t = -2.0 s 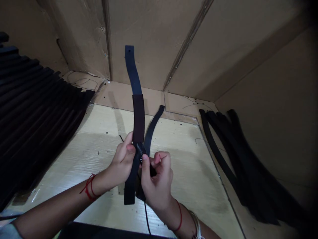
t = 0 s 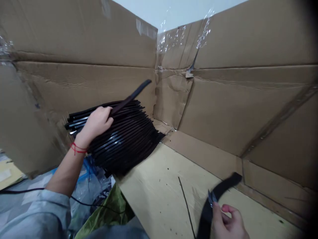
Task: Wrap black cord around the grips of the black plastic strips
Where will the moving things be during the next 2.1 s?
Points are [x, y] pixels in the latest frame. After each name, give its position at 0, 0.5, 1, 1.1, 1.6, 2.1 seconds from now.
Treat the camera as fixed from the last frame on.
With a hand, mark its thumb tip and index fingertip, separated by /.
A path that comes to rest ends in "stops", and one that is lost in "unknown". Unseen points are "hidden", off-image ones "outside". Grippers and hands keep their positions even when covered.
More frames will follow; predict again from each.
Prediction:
black plastic strip with cord-wrapped grip: [114, 111] [101, 101] [101, 104] [101, 103] [99, 105] [97, 104]
left hand: [112, 118]/[113, 112] [105, 102]/[101, 99] [102, 103]/[100, 103] [102, 101]/[99, 100] [100, 104]/[98, 102] [102, 101]/[99, 100]

